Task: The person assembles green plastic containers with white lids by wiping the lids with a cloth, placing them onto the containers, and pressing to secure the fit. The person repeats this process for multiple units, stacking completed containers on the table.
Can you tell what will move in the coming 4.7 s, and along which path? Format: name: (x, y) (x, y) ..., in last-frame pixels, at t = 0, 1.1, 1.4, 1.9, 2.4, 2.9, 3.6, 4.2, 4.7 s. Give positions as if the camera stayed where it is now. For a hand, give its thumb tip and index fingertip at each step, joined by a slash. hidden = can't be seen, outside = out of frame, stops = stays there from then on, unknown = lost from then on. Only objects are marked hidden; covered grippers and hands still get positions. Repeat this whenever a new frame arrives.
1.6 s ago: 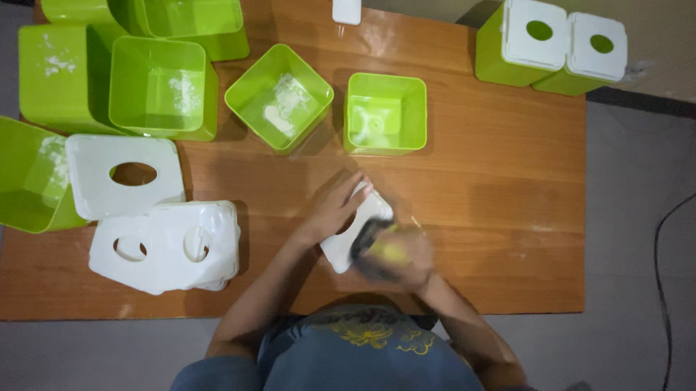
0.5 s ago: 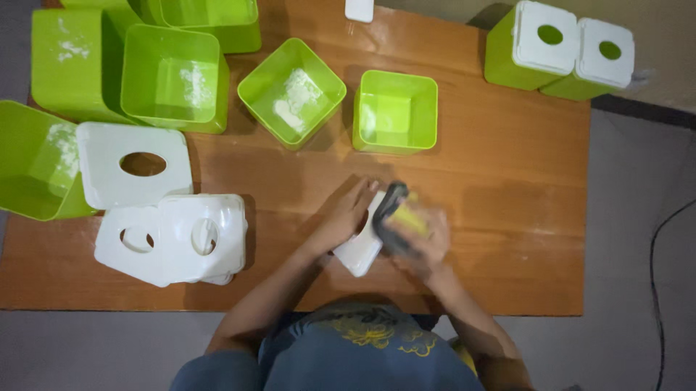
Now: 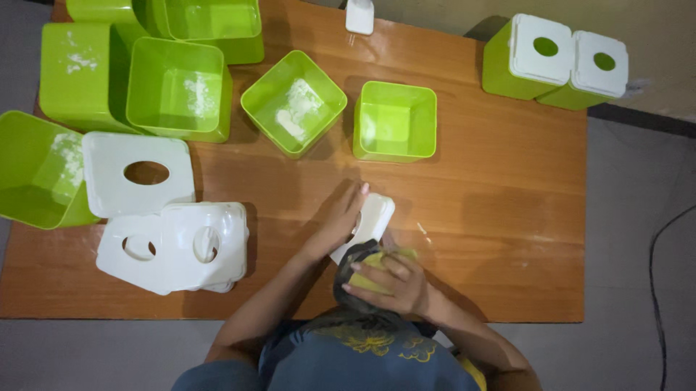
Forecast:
white plastic lid with oval hole: (364, 229) (365, 228) (361, 240) (367, 227) (362, 228) (365, 220) (387, 213) (392, 200) (392, 201)
yellow and dark grey cloth: (369, 272) (367, 271) (395, 220) (367, 257) (369, 273) (369, 264) (430, 213) (392, 227) (403, 221)
left hand: (365, 188)/(365, 183) (366, 188)/(372, 190) (369, 192)/(382, 194) (366, 188)/(374, 189) (361, 187)/(367, 188) (358, 184)/(364, 193) (387, 220)/(389, 179) (371, 214)/(382, 184) (371, 216)/(384, 190)
right hand: (364, 267)/(352, 275) (370, 266)/(359, 258) (383, 250)/(381, 226) (375, 261)/(361, 250) (368, 284)/(347, 277) (367, 276)/(350, 275) (410, 223)/(421, 207) (387, 239)/(388, 221) (385, 227)/(394, 215)

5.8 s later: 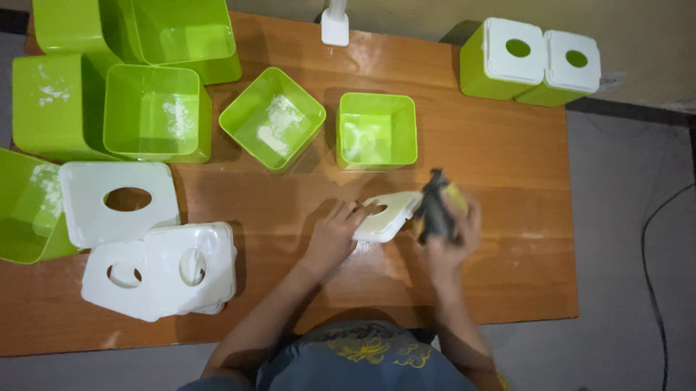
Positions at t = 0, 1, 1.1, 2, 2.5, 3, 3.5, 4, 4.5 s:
white plastic lid with oval hole: (386, 215) (387, 214) (383, 215) (391, 223) (380, 232) (386, 230) (379, 228) (376, 243) (382, 246)
yellow and dark grey cloth: (439, 206) (391, 239) (400, 230) (436, 207) (408, 214) (379, 245) (383, 230) (387, 240) (382, 238)
left hand: (357, 229)/(375, 202) (359, 232)/(374, 205) (358, 231)/(374, 204) (391, 243)/(384, 212) (379, 285)/(372, 219) (385, 272)/(373, 223) (378, 283)/(368, 214) (372, 245)/(369, 223) (375, 290)/(360, 214)
right hand: (426, 216)/(440, 197) (391, 247)/(396, 231) (391, 242)/(397, 228) (439, 221)/(450, 198) (392, 237)/(397, 213) (371, 260)/(373, 240) (374, 255)/(374, 234) (374, 255)/(380, 241) (387, 258)/(378, 231)

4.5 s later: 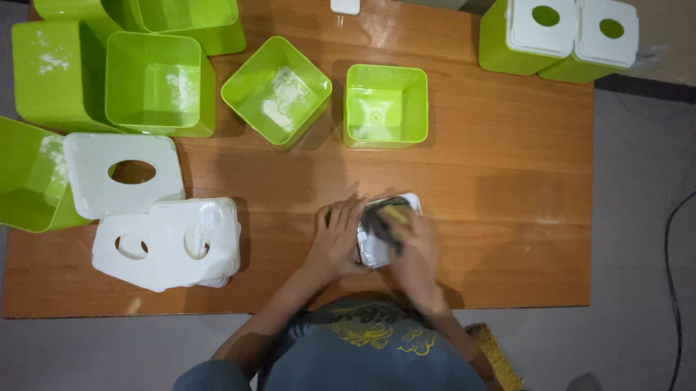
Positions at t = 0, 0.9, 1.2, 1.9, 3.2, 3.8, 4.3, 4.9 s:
white plastic lid with oval hole: (387, 229) (385, 219) (390, 218) (385, 216) (386, 215) (386, 216) (385, 211) (389, 211)
yellow and dark grey cloth: (387, 220) (388, 205) (379, 215) (386, 203) (382, 204) (384, 208) (375, 213) (370, 208)
left hand: (378, 274)/(365, 196) (382, 266)/(357, 200) (384, 263)/(357, 200) (387, 261)/(353, 202) (383, 263)/(352, 201) (383, 263)/(351, 201) (377, 260)/(349, 195) (381, 256)/(351, 191)
right hand: (392, 241)/(384, 214) (387, 230)/(382, 203) (381, 227)/(372, 213) (383, 219)/(382, 187) (386, 221)/(389, 188) (390, 225)/(387, 189) (387, 233)/(375, 204) (377, 223)/(369, 196)

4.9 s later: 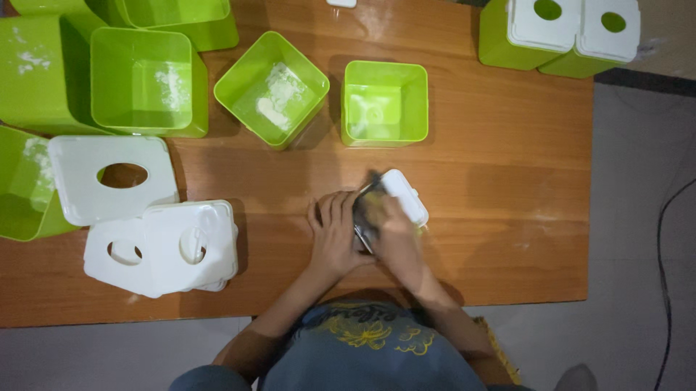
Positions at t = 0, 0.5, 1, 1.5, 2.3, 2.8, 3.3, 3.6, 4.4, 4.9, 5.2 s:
yellow and dark grey cloth: (371, 209) (380, 213) (398, 232) (398, 201) (378, 204) (364, 215) (363, 216) (371, 214) (367, 215) (383, 198) (376, 213)
left hand: (382, 257)/(352, 192) (381, 261)/(352, 189) (386, 244)/(376, 201) (382, 254)/(353, 190) (381, 259)/(351, 192) (372, 256)/(351, 192) (370, 255)/(353, 190) (371, 259)/(347, 188) (391, 257)/(355, 202) (388, 257)/(357, 211) (389, 256)/(354, 209)
right hand: (378, 224)/(370, 197) (386, 232)/(371, 207) (410, 246)/(404, 198) (403, 222)/(393, 202) (382, 221)/(372, 197) (360, 227)/(355, 204) (359, 227)/(355, 204) (373, 228)/(360, 215) (370, 229)/(361, 209) (376, 222)/(361, 205) (375, 231)/(364, 214)

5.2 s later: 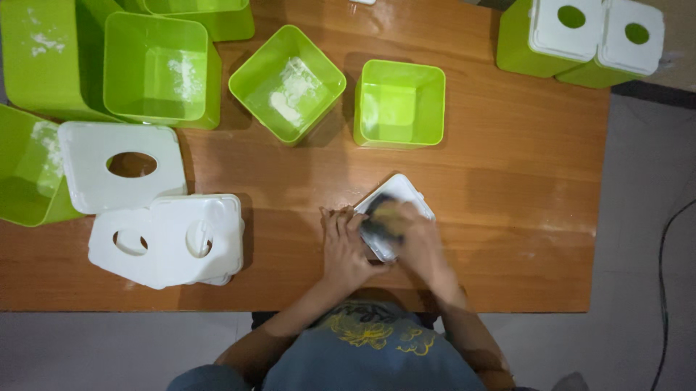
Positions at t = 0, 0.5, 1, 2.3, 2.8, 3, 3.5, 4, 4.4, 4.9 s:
white plastic lid with oval hole: (394, 217) (396, 219) (391, 218) (392, 229) (401, 229) (399, 230) (402, 228) (401, 227) stops
yellow and dark grey cloth: (384, 218) (384, 224) (390, 206) (380, 240) (386, 229) (396, 218) (390, 224) (388, 220) (383, 220) (400, 213)
left hand: (394, 262)/(362, 213) (394, 264)/(357, 201) (392, 266)/(359, 198) (371, 271)/(382, 203) (405, 275)/(381, 213) (404, 277)/(380, 214) (404, 272)/(377, 213) (403, 266)/(376, 210) (404, 267)/(373, 209) (401, 272)/(372, 212)
right hand: (382, 237)/(372, 218) (391, 235)/(384, 213) (387, 224)/(374, 206) (384, 259)/(370, 245) (385, 244)/(380, 226) (397, 240)/(392, 220) (390, 243)/(378, 222) (393, 237)/(391, 215) (388, 237)/(382, 217) (388, 233)/(388, 214)

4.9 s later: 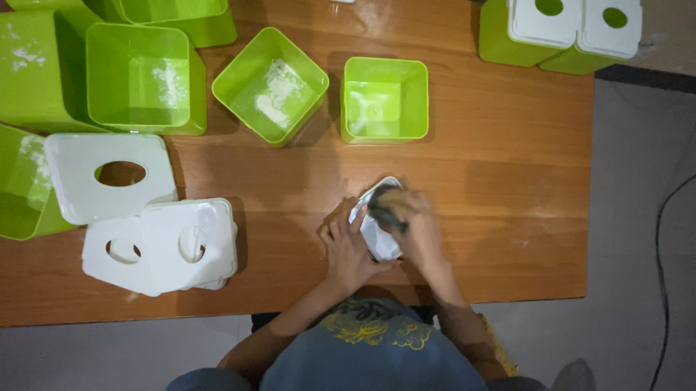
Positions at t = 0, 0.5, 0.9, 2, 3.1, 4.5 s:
yellow and dark grey cloth: (388, 207) (385, 213) (383, 219) (383, 208) (387, 204) (367, 232)
left hand: (394, 266)/(362, 209) (393, 260)/(364, 204) (394, 266)/(363, 208) (395, 266)/(368, 210) (397, 266)/(366, 210) (367, 259)/(362, 188)
right hand: (379, 228)/(377, 209) (383, 224)/(380, 204) (389, 233)/(379, 211) (382, 226)/(382, 197) (394, 226)/(380, 202) (369, 249)/(355, 241)

